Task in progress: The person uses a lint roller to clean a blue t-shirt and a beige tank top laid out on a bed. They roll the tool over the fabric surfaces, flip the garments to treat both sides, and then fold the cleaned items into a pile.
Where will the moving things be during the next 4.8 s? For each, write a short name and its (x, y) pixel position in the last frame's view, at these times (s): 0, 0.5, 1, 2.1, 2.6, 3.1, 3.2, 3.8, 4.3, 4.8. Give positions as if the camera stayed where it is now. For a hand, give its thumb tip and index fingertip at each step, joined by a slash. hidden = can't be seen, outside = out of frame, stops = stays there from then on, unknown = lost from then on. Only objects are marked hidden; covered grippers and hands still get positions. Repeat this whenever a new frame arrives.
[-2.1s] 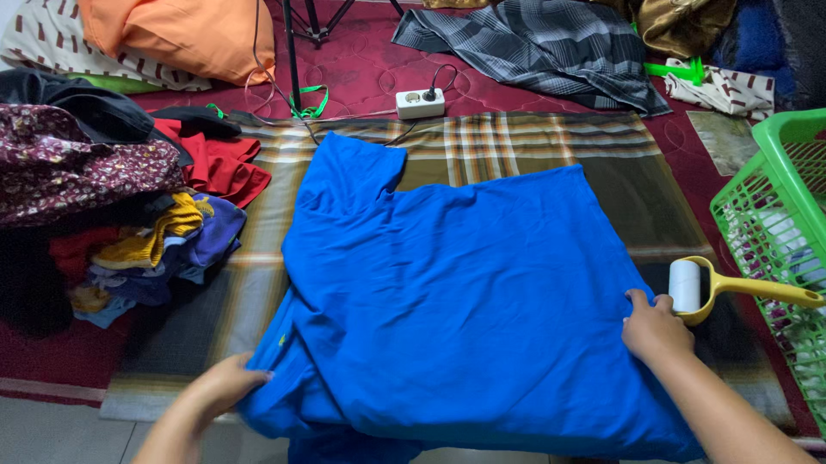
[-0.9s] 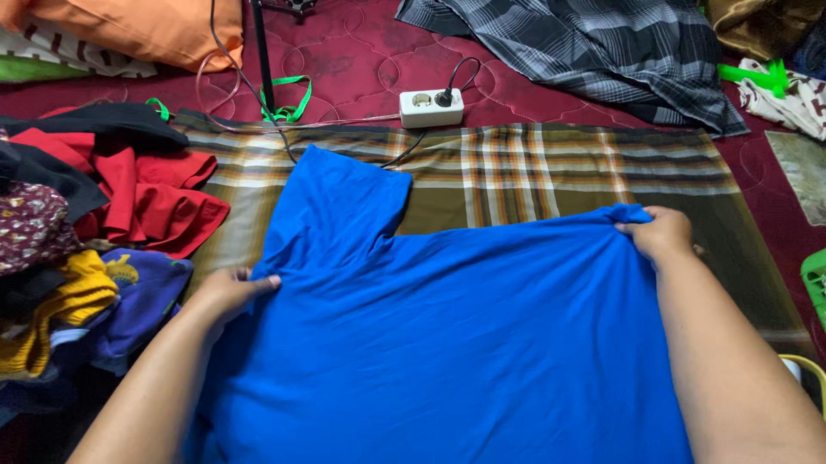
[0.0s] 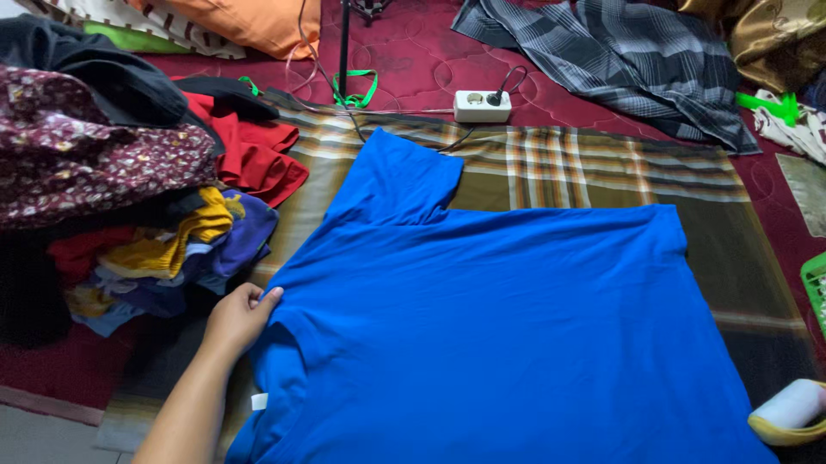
blue t-shirt: (484, 342) (485, 340) (477, 333) (485, 330) (478, 329) (461, 333) (476, 325) stops
yellow lint roller: (570, 389) (349, 406) (563, 268) (459, 245) (340, 287) (624, 252) (593, 256) (761, 322) (743, 356) (532, 298)
left hand: (280, 291)/(263, 300) (276, 284)/(258, 299) (260, 281)/(255, 297) (311, 227)/(305, 224) (257, 280)/(252, 290) (289, 281)/(275, 277) (338, 285)/(329, 268) (396, 300)/(390, 259) (468, 279)/(456, 246) (446, 225)/(440, 214)

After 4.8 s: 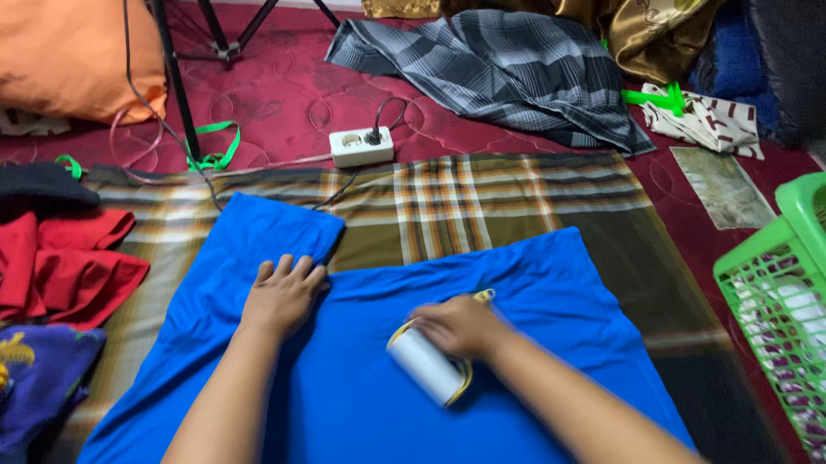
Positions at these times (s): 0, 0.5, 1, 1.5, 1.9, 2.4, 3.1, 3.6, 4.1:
yellow lint roller: (436, 353) (399, 316) (608, 255) (512, 286) (492, 408) (637, 386) outside (665, 432) (718, 355)
left hand: (325, 285)/(319, 272) (311, 287)/(309, 271) (317, 308)/(314, 287) (305, 311)/(304, 297) (338, 306)/(323, 282) (379, 362)/(354, 328) (436, 425)/(412, 382) (433, 426)/(417, 384) (406, 417)/(383, 382)
right hand: (435, 324)/(426, 316) (398, 286)/(393, 279) (595, 229)/(593, 221) (508, 259)/(502, 253) (485, 377)/(473, 369) (596, 341)/(585, 329) outside (601, 386)/(596, 378) (667, 308)/(657, 294)

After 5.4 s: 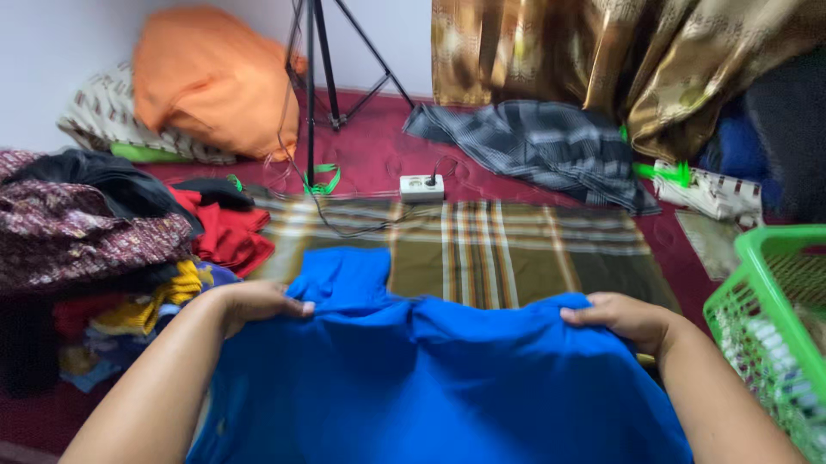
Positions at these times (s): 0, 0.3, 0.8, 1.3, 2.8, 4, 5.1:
blue t-shirt: (439, 380) (427, 190) (463, 216) (448, 284) (449, 347) (456, 330) (444, 339)
yellow lint roller: (645, 361) (645, 361) (645, 361) (645, 361) (645, 361) (359, 369) (317, 351)
left hand: (314, 303)/(309, 312) (269, 31)/(274, 36) (291, 255)/(302, 242) (353, 358)/(325, 333) (276, 382)/(263, 400) (290, 447)/outside (238, 362)/(229, 366)
right hand: (566, 309)/(550, 316) (666, 96)/(660, 93) (657, 292)/(658, 251) (581, 406)/(575, 360) (637, 425)/(659, 392) (389, 379)/(404, 384) (359, 348)/(368, 355)

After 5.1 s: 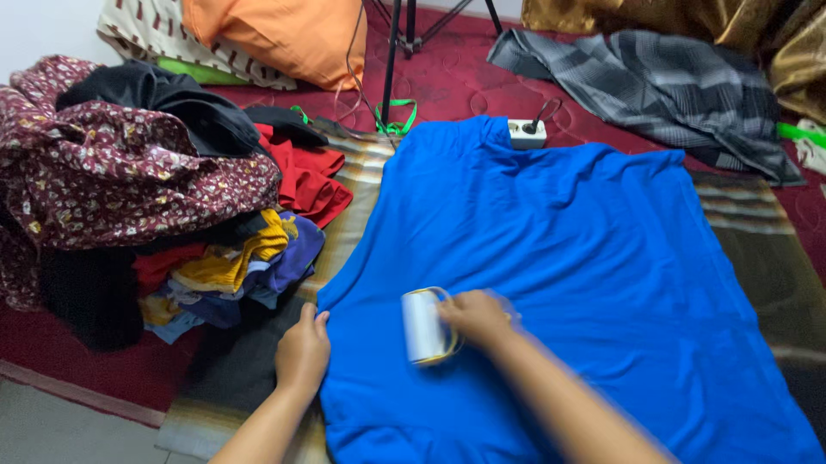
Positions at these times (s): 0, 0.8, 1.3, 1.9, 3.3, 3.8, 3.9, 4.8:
yellow lint roller: (439, 325) (417, 311) (505, 402) (670, 370) (568, 335) (390, 360) (494, 348) outside
left hand: (327, 312)/(316, 315) (323, 323)/(316, 324) (335, 341)/(319, 337) (372, 326)/(360, 305) (331, 319)/(319, 318) (323, 321)/(320, 303) (325, 322)/(318, 300) outside/(510, 452)
right hand: (454, 309)/(459, 316) (428, 298)/(439, 305) (510, 391)/(519, 388) (664, 364)/(682, 378) (560, 320)/(571, 334) (408, 350)/(423, 351) (506, 342)/(517, 353) (813, 448)/outside

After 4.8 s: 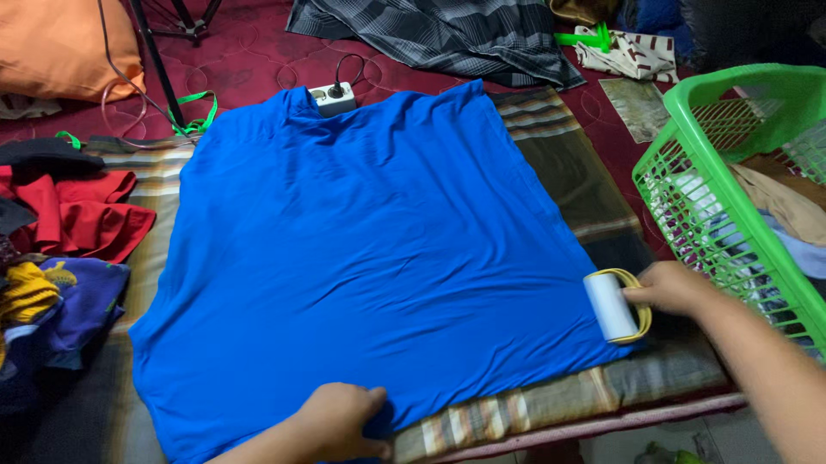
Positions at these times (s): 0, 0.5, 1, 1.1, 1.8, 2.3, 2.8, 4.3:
blue t-shirt: (368, 264) (357, 269) (362, 265) (362, 262) (356, 242) (349, 242) (363, 244) (363, 244)
yellow lint roller: (625, 304) (585, 313) (607, 304) (629, 298) (636, 275) (636, 275) (546, 269) (351, 302)
left hand: (377, 438)/(369, 409) (372, 441)/(371, 432) (418, 428)/(410, 413) (422, 404)/(416, 385) (510, 235)/(542, 213) (540, 250)/(552, 243) (459, 404)/(460, 395) (283, 269)/(261, 247)
right hand: (603, 300)/(624, 301) (583, 312)/(601, 305) (603, 297)/(602, 276) (603, 292)/(589, 255) (619, 335)/(622, 328) (637, 284)/(642, 262) (546, 262)/(547, 265) (360, 275)/(374, 280)

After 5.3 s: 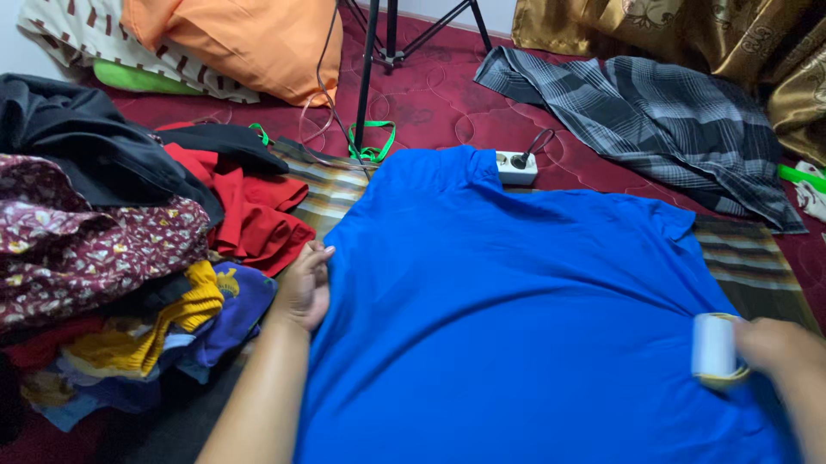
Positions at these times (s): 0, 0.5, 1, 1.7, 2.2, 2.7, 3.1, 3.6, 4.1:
blue t-shirt: (523, 335) (522, 326) (509, 315) (513, 315) (515, 337) (508, 351) (508, 351) (508, 351) (505, 358)
yellow lint roller: (725, 351) (416, 331) (397, 290) (372, 238) (590, 244) (686, 322) outside outside outside
left hand: (330, 249)/(318, 249) (322, 250)/(314, 242) (314, 251)/(314, 245) (324, 266)/(333, 249) (343, 267)/(338, 246) (362, 289)/(330, 246) (439, 315)/(431, 280) outside outside
right hand: (700, 306)/(710, 317) (429, 305)/(440, 306) (405, 267)/(424, 277) (379, 210)/(398, 225) (573, 226)/(586, 242) (677, 302)/(691, 311) (613, 441)/(626, 452) outside outside/(770, 434)

